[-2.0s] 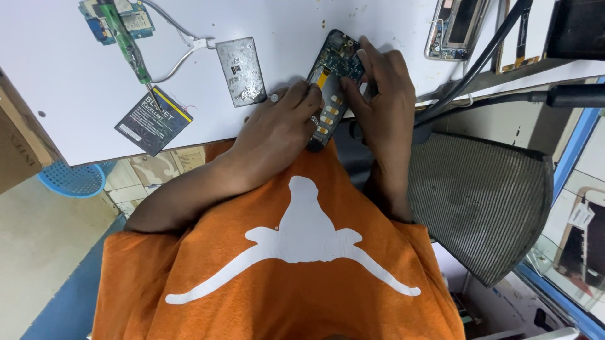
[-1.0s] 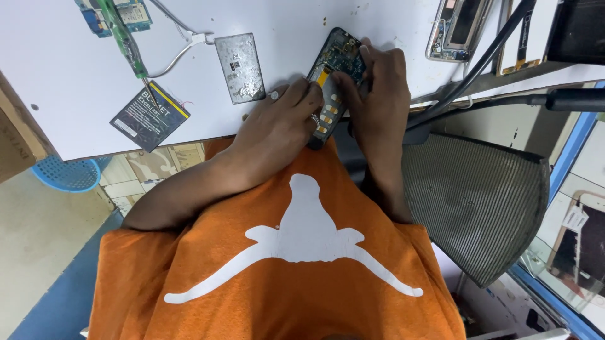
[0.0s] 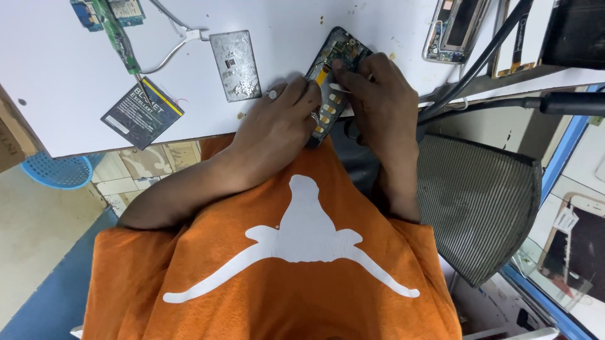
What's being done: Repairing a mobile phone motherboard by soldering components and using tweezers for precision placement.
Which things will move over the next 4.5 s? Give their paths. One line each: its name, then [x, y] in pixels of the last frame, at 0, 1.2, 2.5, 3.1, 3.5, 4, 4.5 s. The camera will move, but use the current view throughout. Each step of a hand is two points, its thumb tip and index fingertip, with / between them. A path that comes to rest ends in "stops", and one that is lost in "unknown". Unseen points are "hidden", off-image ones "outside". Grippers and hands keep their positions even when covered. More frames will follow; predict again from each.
opened phone chassis with orange flex cable: [330, 87] [330, 84] [319, 80] stops
blue-green phone motherboard: [344, 53] [338, 53] [358, 77] stops
left hand: [310, 110]/[305, 113] [339, 114]/[330, 69] [341, 96]/[343, 74] [346, 91]/[346, 74] [347, 92]/[346, 73] [352, 91]/[346, 73] [341, 86]/[346, 74]
right hand: [338, 76]/[342, 75] [362, 81]/[364, 56] [357, 101]/[371, 62] [358, 96]/[371, 57] [357, 96]/[371, 57] [355, 96]/[368, 59] [362, 95]/[376, 58]

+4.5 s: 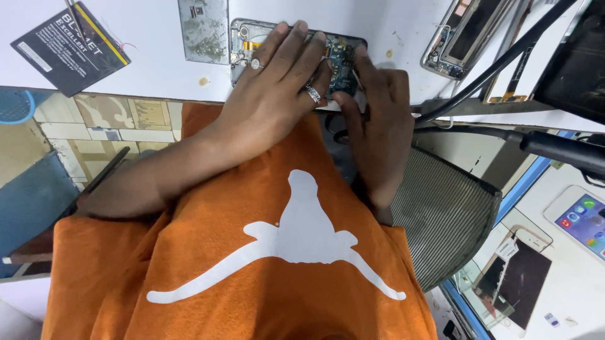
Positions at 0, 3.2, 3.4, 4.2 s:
opened phone chassis with orange flex cable: [298, 64] [280, 53] [277, 56] [273, 53]
blue-green phone motherboard: [341, 68] [329, 65] [324, 67] [317, 63]
soldering iron with pale handle: hidden hidden [603, 274] [381, 164]
left hand: [318, 77]/[327, 65] [308, 86]/[302, 80] [300, 85]/[291, 87] [296, 74]/[297, 76]

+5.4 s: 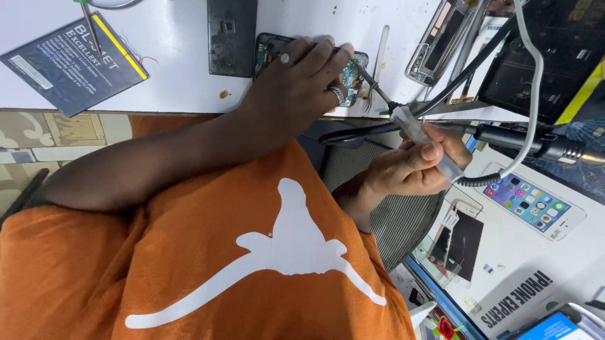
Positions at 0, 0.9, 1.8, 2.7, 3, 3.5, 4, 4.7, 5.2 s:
soldering iron with pale handle: [416, 130] [414, 131] [440, 139] [431, 122] [427, 118] [428, 118] [441, 130] [422, 134] [423, 133]
left hand: [327, 87]/[333, 88] [329, 89]/[331, 90] [341, 93]/[356, 71] [336, 103]/[351, 62] [335, 103]/[355, 64] [334, 97]/[352, 61] [333, 111]/[351, 66] [330, 92]/[345, 78] [328, 91]/[343, 77]
right hand: [438, 153]/[428, 132] [435, 156]/[428, 134] [474, 169]/[462, 149] [465, 150]/[457, 132] [461, 144]/[450, 124] [462, 144]/[456, 125] [479, 155]/[466, 136] [463, 161]/[444, 140] [459, 158]/[447, 142]

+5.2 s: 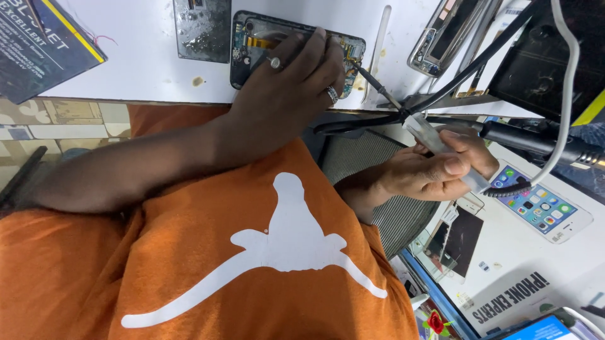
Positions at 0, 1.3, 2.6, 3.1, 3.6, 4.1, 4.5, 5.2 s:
soldering iron with pale handle: [425, 134] [422, 134] [427, 130] [416, 120] [412, 124] [418, 145] [409, 144] [412, 153]
left hand: [322, 80]/[340, 63] [322, 85]/[332, 70] [317, 92]/[333, 48] [309, 88]/[324, 55] [304, 89]/[319, 62] [308, 88]/[319, 59] [307, 77]/[317, 65] [320, 88]/[324, 55]
right hand: [463, 166]/[451, 144] [460, 167]/[452, 145] [472, 162]/[459, 136] [453, 157]/[449, 132] [447, 158]/[445, 136] [465, 174]/[448, 153] [448, 174]/[434, 155] [454, 184]/[437, 162]

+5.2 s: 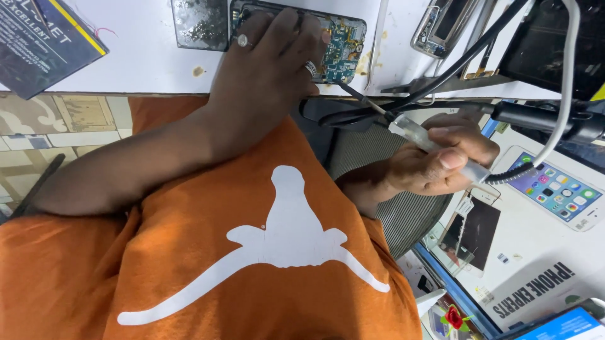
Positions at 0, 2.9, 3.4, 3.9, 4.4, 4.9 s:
opened phone chassis with orange flex cable: [297, 42] [314, 42] stops
blue-green phone motherboard: [341, 50] [360, 51] stops
left hand: [319, 75]/[321, 38] [292, 129]/[310, 125] [284, 103]/[291, 97] outside [335, 113]/[340, 113] [294, 94]/[313, 113]

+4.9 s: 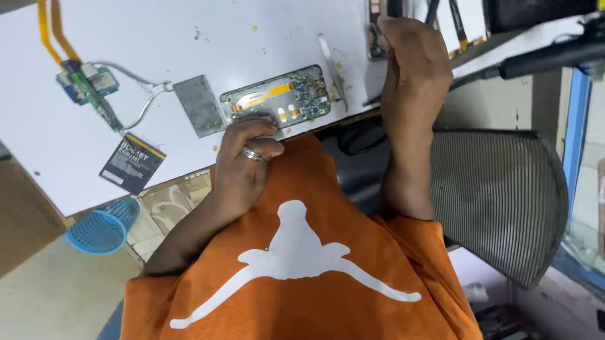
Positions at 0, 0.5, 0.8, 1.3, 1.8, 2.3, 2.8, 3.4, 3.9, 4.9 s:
left hand: [261, 141]/[280, 149] [265, 120]/[246, 95] [275, 101]/[253, 71] [218, 99]/[221, 99] [213, 104]/[203, 100] [202, 105]/[199, 104] [236, 106]/[224, 109] [248, 114]/[240, 122] [253, 97]/[248, 119] [246, 97]/[247, 112]
right hand: [397, 37]/[382, 23] [325, 75]/[317, 70] [281, 152]/[287, 166] [267, 98]/[266, 93] [279, 92]/[277, 93] [279, 85]/[277, 81] [274, 86]/[273, 74] [272, 81]/[275, 76] [281, 83]/[280, 82] [288, 85]/[291, 85]

